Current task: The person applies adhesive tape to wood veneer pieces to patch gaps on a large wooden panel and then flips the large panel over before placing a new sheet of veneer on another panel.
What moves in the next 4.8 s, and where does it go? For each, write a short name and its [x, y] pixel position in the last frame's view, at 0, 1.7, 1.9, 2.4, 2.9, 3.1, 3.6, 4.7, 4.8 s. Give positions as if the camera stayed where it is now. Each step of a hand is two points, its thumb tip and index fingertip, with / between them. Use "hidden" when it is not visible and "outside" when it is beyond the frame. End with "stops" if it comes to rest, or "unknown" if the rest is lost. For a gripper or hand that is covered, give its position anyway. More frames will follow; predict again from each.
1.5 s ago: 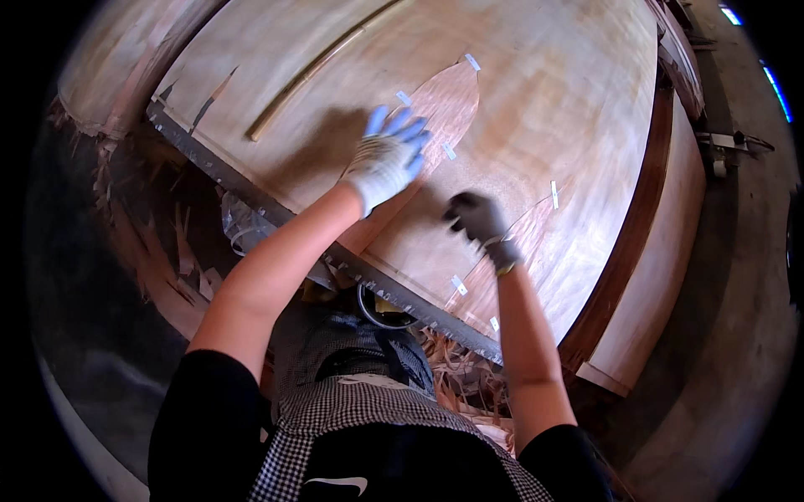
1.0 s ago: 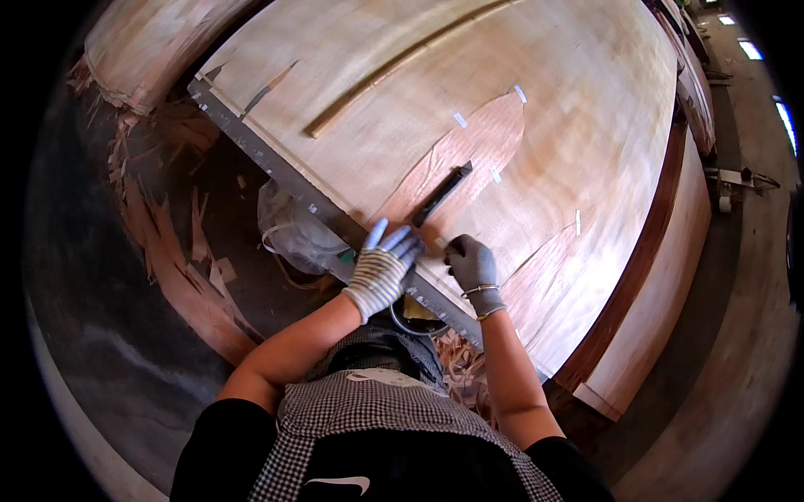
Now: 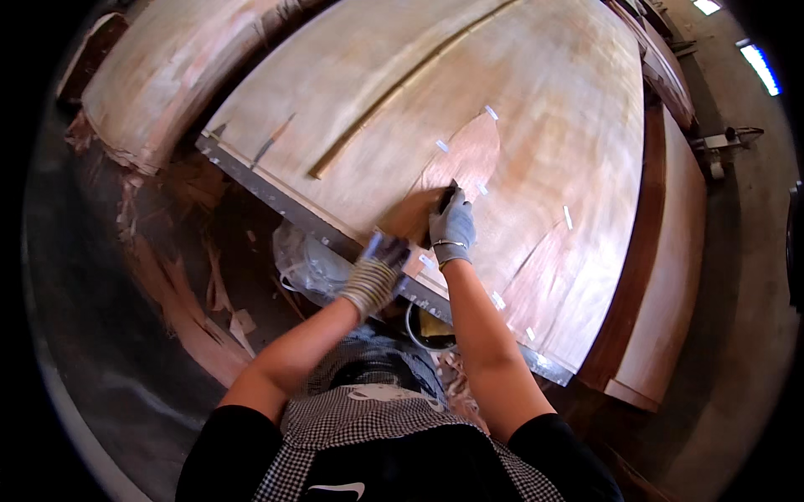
black utility knife: [448, 197] outside outside outside outside outside outside [328, 420] [313, 398]
large reddish veneer sheet: hidden outside outside outside outside outside outside [312, 353] [288, 307]
left hand: [399, 277]/[403, 256] [363, 408]/[376, 403] [360, 432]/[374, 429] [360, 431]/[371, 425] [359, 430]/[369, 422] [355, 427]/[366, 419] [401, 483]/[410, 475] [246, 280]/[259, 273] [229, 231]/[241, 222]
right hand: [439, 204]/[459, 198] outside [422, 495]/[428, 498] outside outside outside outside [360, 390]/[354, 387] [344, 367]/[346, 370]

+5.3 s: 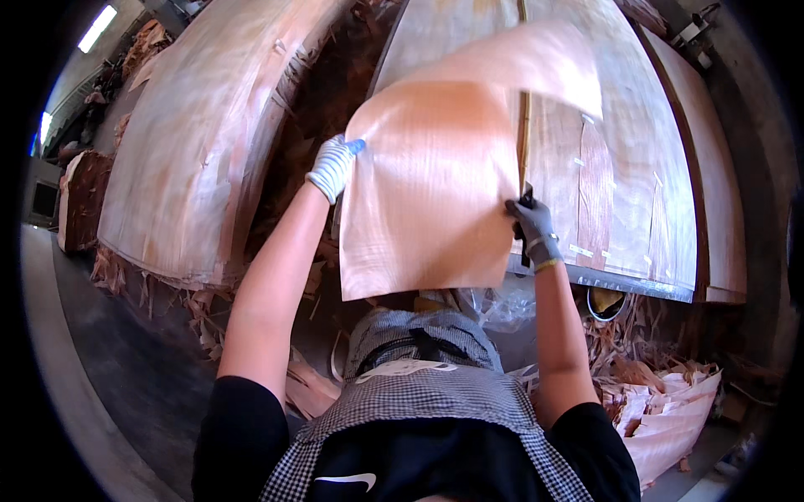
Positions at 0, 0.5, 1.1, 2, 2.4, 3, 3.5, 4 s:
black utility knife: [528, 203] [501, 184] [512, 199] [468, 175] [433, 220] [472, 191] [416, 230] [403, 204]
large reddish veneer sheet: [446, 151] [430, 137] [429, 149] [428, 122] stops
long bamboo stick: [524, 113] [524, 113] [509, 123] [523, 142] stops
left hand: [364, 141]/[367, 137] [385, 119]/[381, 113] [380, 129]/[381, 119] [453, 147]/[475, 139] [460, 166]/[474, 146] [458, 175]/[477, 144] [463, 171]/[479, 142] [392, 160]/[405, 153]
right hand: [506, 202]/[514, 209] [484, 186]/[491, 190] [507, 194]/[511, 194] [460, 179]/[465, 187] [422, 235]/[432, 236] [470, 206]/[476, 208] [408, 235]/[417, 235] [396, 207]/[404, 212]

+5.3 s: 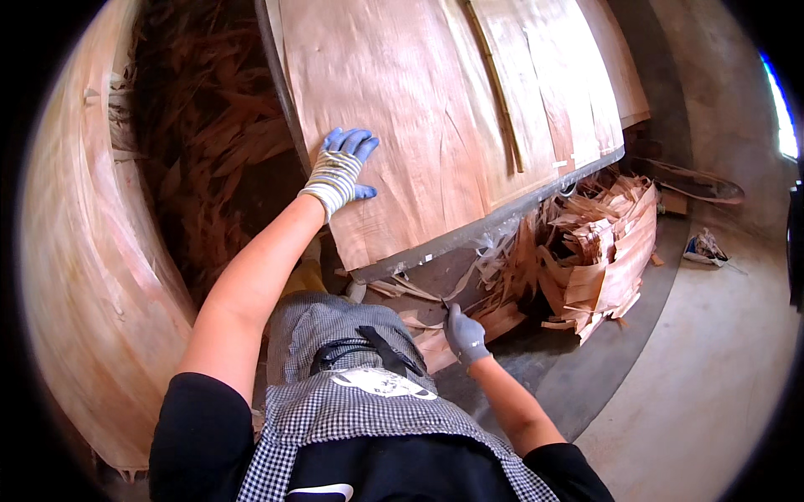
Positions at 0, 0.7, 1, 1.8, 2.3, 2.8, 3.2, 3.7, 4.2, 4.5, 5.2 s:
black utility knife: [447, 309] [463, 70] [451, 63] outside [587, 31] [613, 92] [451, 153] [373, 174] [453, 166] [446, 169] [458, 171]
large reddish veneer sheet: [377, 107] [372, 75] [363, 85] [358, 53] [478, 9] [537, 54] [548, 58] stops
small pointed veneer patch: hidden hidden hidden hidden hidden [480, 223] [468, 231] [451, 240] [435, 250] [467, 238] [475, 224]
left hand: [369, 193]/[373, 141] [364, 206]/[365, 197] [369, 219]/[368, 199] [379, 218]/[366, 202] [361, 221]/[360, 198] [357, 205]/[351, 184] [362, 202]/[357, 182] [374, 194]/[366, 176] [367, 201]/[362, 176] [361, 201]/[358, 178] [341, 203]/[337, 172]
right hand: [450, 318]/[454, 309] [446, 83]/[467, 81] [442, 80]/[448, 78] outside [567, 33]/[562, 31] [607, 94]/[611, 99] [450, 163]/[439, 151] [385, 183]/[388, 172] [458, 170]/[454, 157] [455, 171]/[454, 156] [495, 252]/[496, 237]

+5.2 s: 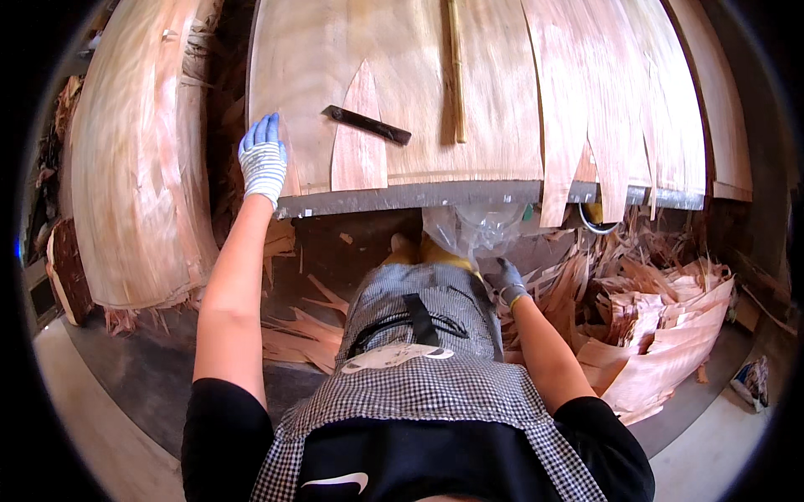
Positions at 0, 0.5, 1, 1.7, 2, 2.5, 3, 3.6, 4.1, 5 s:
long white tape strip: hidden [464, 252] [473, 234] [512, 219] [508, 218] [448, 236] [558, 261] [625, 226] [618, 300] [423, 79]
left hand: [276, 143]/[274, 114] [321, 226]/[313, 197] [490, 267]/[504, 268] [528, 245]/[536, 237] [549, 230]/[559, 239] [468, 227]/[488, 238] [549, 267]/[543, 264] [572, 215]/[575, 195] [621, 301]/[624, 275] [364, 109]/[350, 88]
right hand: [487, 273]/[499, 257] [452, 259]/[450, 256] [478, 304]/[477, 285] [530, 270]/[523, 263] [545, 270]/[543, 270] [551, 266]/[546, 270] [578, 255]/[576, 256] [663, 248]/[666, 248] [632, 309]/[633, 306] [420, 79]/[421, 83]

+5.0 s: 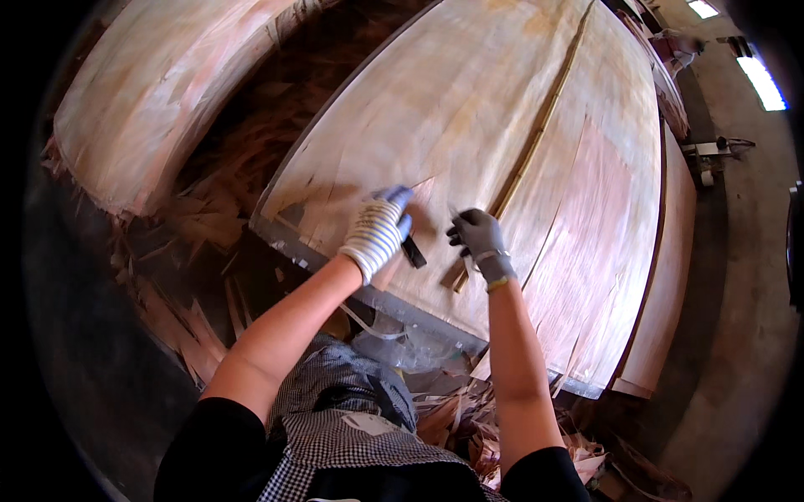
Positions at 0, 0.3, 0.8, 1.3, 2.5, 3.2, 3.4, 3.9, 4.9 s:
long white tape strip: [457, 220] [463, 260] [368, 248] [421, 272] [394, 135] hidden hidden hidden [433, 208]
left hand: [408, 218]/[411, 193] [421, 209]/[433, 194] [341, 248]/[345, 220] [401, 298]/[405, 275] [259, 284]/[257, 272] [278, 208]/[279, 198] [292, 203]/[292, 193] [290, 203]/[287, 194] [292, 241]/[299, 216]
right hand: [456, 219]/[453, 220] [444, 208]/[447, 209] [369, 248]/[377, 253] [418, 283]/[429, 280] [402, 137]/[396, 127] [385, 119]/[386, 108] [384, 125]/[385, 112] [399, 134]/[397, 118] [430, 209]/[428, 202]

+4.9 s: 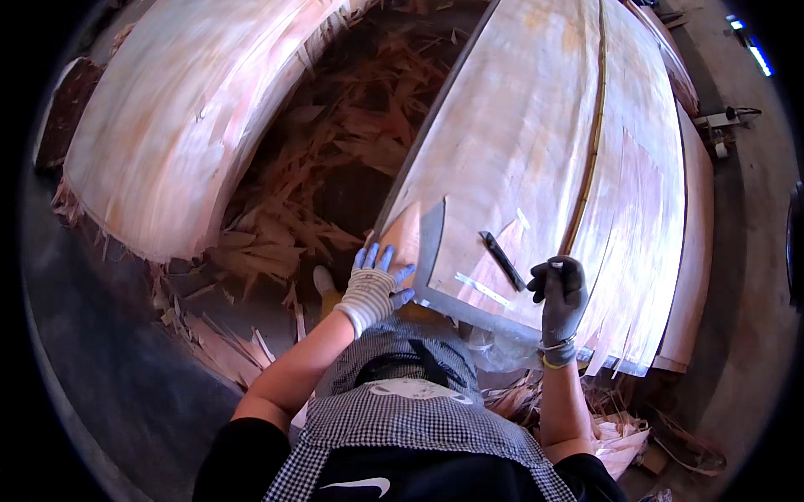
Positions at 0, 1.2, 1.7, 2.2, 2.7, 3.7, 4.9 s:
small pointed veneer patch: [401, 238] [428, 247] [431, 245] [420, 251] [425, 255] [417, 255] [424, 247]
long white tape strip: [557, 266] [490, 262] [452, 209] [477, 203] [479, 221] [481, 262] [424, 263]
left hand: [405, 291]/[406, 265] [428, 242]/[433, 219] [431, 245]/[437, 220] [432, 216]/[429, 196] [422, 241]/[436, 218] [412, 312]/[416, 279] [421, 234]/[434, 216]
right hand: [553, 267]/[552, 261] [493, 265]/[489, 263] [459, 211]/[458, 217] [480, 207]/[477, 211] [485, 226]/[481, 228] [488, 266]/[484, 268] [432, 261]/[433, 263]

